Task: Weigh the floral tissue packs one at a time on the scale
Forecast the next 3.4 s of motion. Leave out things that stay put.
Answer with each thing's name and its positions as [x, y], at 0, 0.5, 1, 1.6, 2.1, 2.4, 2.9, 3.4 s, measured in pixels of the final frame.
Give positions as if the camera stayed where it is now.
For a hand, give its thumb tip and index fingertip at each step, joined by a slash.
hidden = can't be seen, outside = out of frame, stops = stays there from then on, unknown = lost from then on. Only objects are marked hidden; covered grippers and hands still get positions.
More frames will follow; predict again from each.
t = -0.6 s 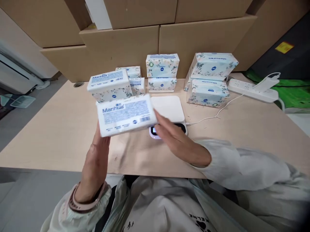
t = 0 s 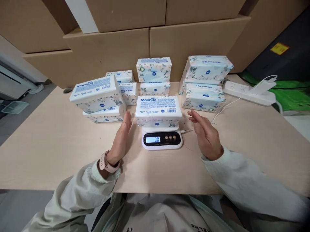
floral Manhua tissue pack: [158, 111] [158, 111] [158, 111] [158, 111] [158, 111] [158, 111] [158, 110] [157, 90]
left hand: [124, 121]/[129, 108] [122, 123]/[130, 110] [123, 122]/[131, 110] [122, 121]/[133, 112] [121, 121]/[133, 114] [121, 122]/[132, 116] [134, 120]/[139, 111] [143, 91]/[147, 92]
right hand: [193, 125]/[192, 110] [193, 125]/[187, 115] [193, 126]/[188, 116] [192, 126]/[187, 117] [192, 126]/[186, 118] [192, 126]/[186, 118] [177, 122]/[178, 106] [166, 93]/[167, 79]

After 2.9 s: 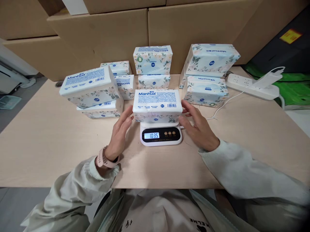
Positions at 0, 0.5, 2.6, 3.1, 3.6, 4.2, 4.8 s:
floral Manhua tissue pack: [157, 106] [156, 83] stops
floral Manhua tissue pack: [90, 87] [90, 87] [88, 90] [159, 117] stops
left hand: [131, 116]/[137, 106] [141, 85]/[145, 86] [24, 82]/[71, 78] [136, 131]/[145, 107] [120, 125]/[130, 109] [121, 125]/[130, 110] [129, 128]/[133, 113]
right hand: [177, 118]/[179, 101] [166, 87]/[167, 72] unknown

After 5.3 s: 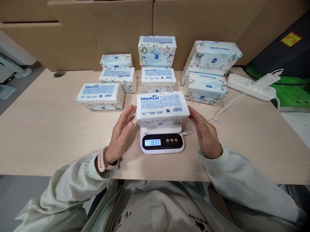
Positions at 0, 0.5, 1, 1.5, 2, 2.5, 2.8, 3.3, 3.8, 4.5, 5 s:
floral Manhua tissue pack: [162, 109] [162, 109] [162, 104] [162, 63] stops
floral Manhua tissue pack: [101, 97] [101, 97] [101, 97] [101, 97] [101, 97] [110, 94] [158, 106] stops
left hand: [132, 122]/[134, 105] [131, 120]/[132, 104] [137, 118]/[144, 105] [146, 58]/[154, 61] [57, 90]/[69, 89] [74, 114]/[94, 104] [126, 120]/[134, 105] [118, 117]/[128, 105] stops
right hand: [197, 119]/[189, 106] [202, 117]/[191, 106] [187, 120]/[179, 99] [174, 70]/[173, 58] [129, 95]/[133, 103] [142, 104]/[133, 91] [188, 116]/[178, 97] [201, 120]/[193, 110] [204, 118]/[191, 113] stops

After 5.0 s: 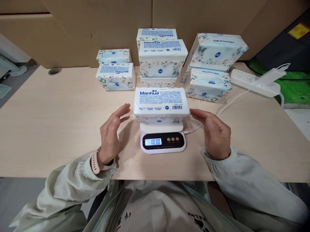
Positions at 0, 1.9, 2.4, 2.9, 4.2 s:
floral Manhua tissue pack: [116, 77] [116, 77] [115, 78] [104, 81] [167, 105]
left hand: [117, 115]/[127, 105] [96, 50]/[96, 49] [107, 78]/[108, 78] [74, 98]/[83, 85] [120, 110]/[131, 107]
right hand: [206, 117]/[195, 111] [238, 84]/[254, 58] [122, 73]/[124, 79] [136, 104]/[129, 77] [207, 114]/[200, 105]

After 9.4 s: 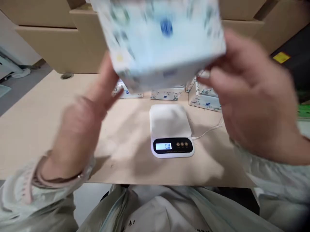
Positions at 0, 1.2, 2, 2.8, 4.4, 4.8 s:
floral Manhua tissue pack: [162, 42] [176, 110] [176, 110] [176, 110] [176, 110] [144, 69]
left hand: [112, 97]/[137, 72] [131, 116]/[147, 108] [129, 116]/[147, 107] [131, 116]/[148, 108] [134, 113]/[148, 105] [109, 86]/[124, 70]
right hand: [206, 58]/[202, 34] [216, 121]/[207, 113] [220, 120]/[209, 114] [222, 120]/[209, 115] [221, 121]/[206, 116] [172, 115]/[173, 75]

